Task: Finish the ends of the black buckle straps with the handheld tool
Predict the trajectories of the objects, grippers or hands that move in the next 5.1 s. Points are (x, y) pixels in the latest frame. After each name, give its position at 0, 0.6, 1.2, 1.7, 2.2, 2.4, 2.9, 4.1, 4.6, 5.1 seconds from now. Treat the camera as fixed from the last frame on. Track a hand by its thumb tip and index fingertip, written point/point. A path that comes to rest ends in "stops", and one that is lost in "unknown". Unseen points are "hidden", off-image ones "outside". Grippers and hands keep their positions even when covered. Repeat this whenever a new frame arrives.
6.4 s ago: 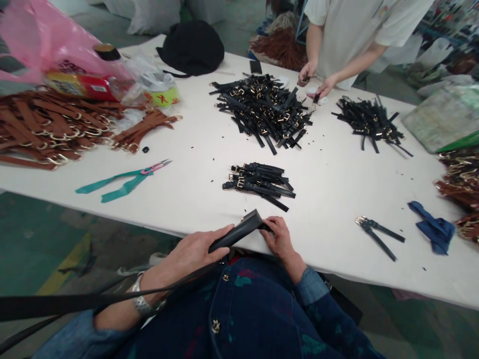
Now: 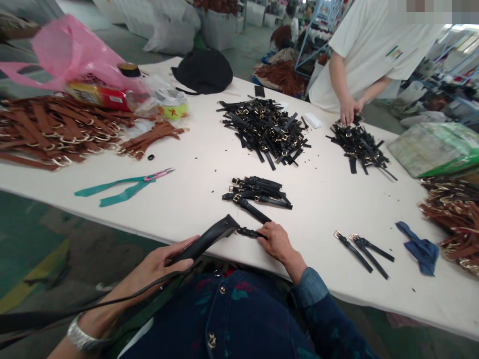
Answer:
black corded handheld trimmer: (207, 238) (211, 241) (215, 240) (216, 237) (214, 239) (209, 240) (214, 242) (212, 241) (221, 234) (216, 242)
left hand: (195, 259)/(202, 239) (203, 260)/(209, 238) (208, 258)/(212, 237) (208, 255)/(215, 234) (207, 256)/(215, 233) (200, 258)/(207, 236) (206, 259)/(213, 237) (204, 257)/(209, 237) (217, 250)/(216, 231) (208, 260)/(215, 238)
right hand: (260, 240)/(256, 236) (251, 238)/(250, 232) (251, 238)/(249, 231) (248, 235)/(246, 236) (246, 230)/(245, 233) (247, 225)/(247, 229) (245, 224)/(246, 226) (251, 236)/(250, 235) stops

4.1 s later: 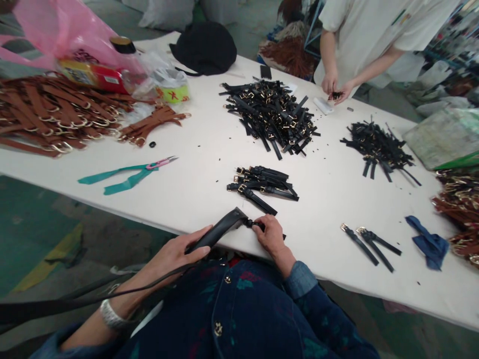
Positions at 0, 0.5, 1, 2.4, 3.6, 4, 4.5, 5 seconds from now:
black corded handheld trimmer: (217, 231) (226, 224) (221, 232) (214, 246) (234, 237) (223, 239) (228, 238) (228, 232)
left hand: (209, 247)/(213, 227) (222, 241)/(220, 221) (214, 251)/(219, 228) (199, 265)/(211, 238) (228, 252)/(236, 232) (215, 254)/(224, 234) (221, 254)/(228, 233) (221, 247)/(231, 228)
right hand: (255, 227)/(255, 225) (255, 226)/(255, 224) (255, 227)/(255, 224) (256, 236)/(254, 230) stops

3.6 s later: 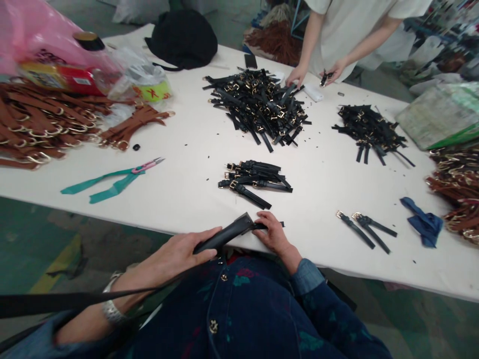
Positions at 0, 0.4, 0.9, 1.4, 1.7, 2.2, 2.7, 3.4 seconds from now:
black corded handheld trimmer: (226, 234) (214, 238) (220, 236) (219, 230) (225, 233) (211, 243) (222, 236) (210, 243)
left hand: (220, 251)/(228, 229) (207, 254)/(216, 233) (212, 253)/(221, 231) (212, 246)/(223, 227) (220, 249)/(227, 231) (202, 259)/(210, 235) (216, 254)/(226, 231) (202, 260)/(210, 234)

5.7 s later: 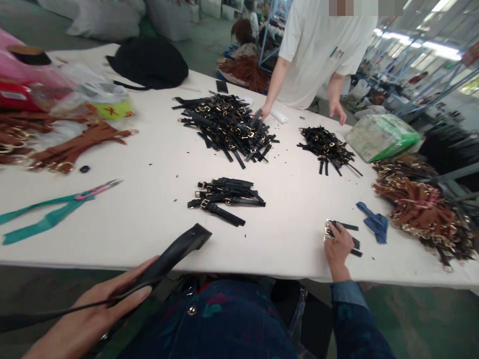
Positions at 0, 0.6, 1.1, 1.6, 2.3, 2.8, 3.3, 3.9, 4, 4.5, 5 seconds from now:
black corded handheld trimmer: hidden (153, 264) (156, 266) (167, 262) (170, 263) (169, 265) (169, 266) (170, 267) (169, 268) (162, 278) (166, 276)
black strap with gold buckle: (222, 214) (220, 212) (220, 246) (222, 247) stops
right hand: (329, 238)/(326, 225) (221, 215)/(217, 209) (218, 253)/(215, 242) (213, 251)/(214, 243) (216, 252)/(214, 245) (218, 252)/(215, 246) (222, 255)/(220, 247) (217, 253)/(217, 255) (216, 252)/(216, 254) (215, 242)/(216, 245) (219, 251)/(215, 243)

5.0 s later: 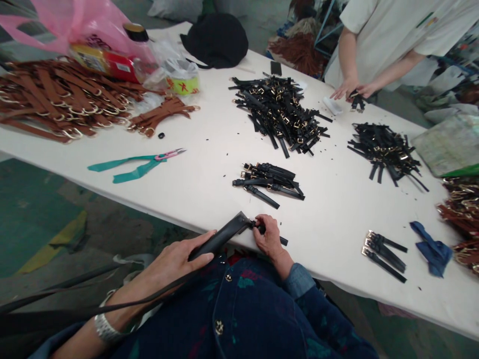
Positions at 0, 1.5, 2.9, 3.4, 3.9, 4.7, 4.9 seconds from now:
black corded handheld trimmer: (220, 236) (223, 235) (221, 238) (233, 233) (222, 233) (229, 233) (235, 229)
left hand: (214, 255)/(219, 231) (216, 252)/(219, 228) (209, 255)/(218, 230) (224, 249)/(232, 226) (210, 249)/(221, 229) (221, 249)/(230, 229) (227, 244)/(236, 226)
right hand: (257, 229)/(255, 221) (258, 229)/(259, 223) (260, 235)/(257, 235) (262, 236)/(261, 226) stops

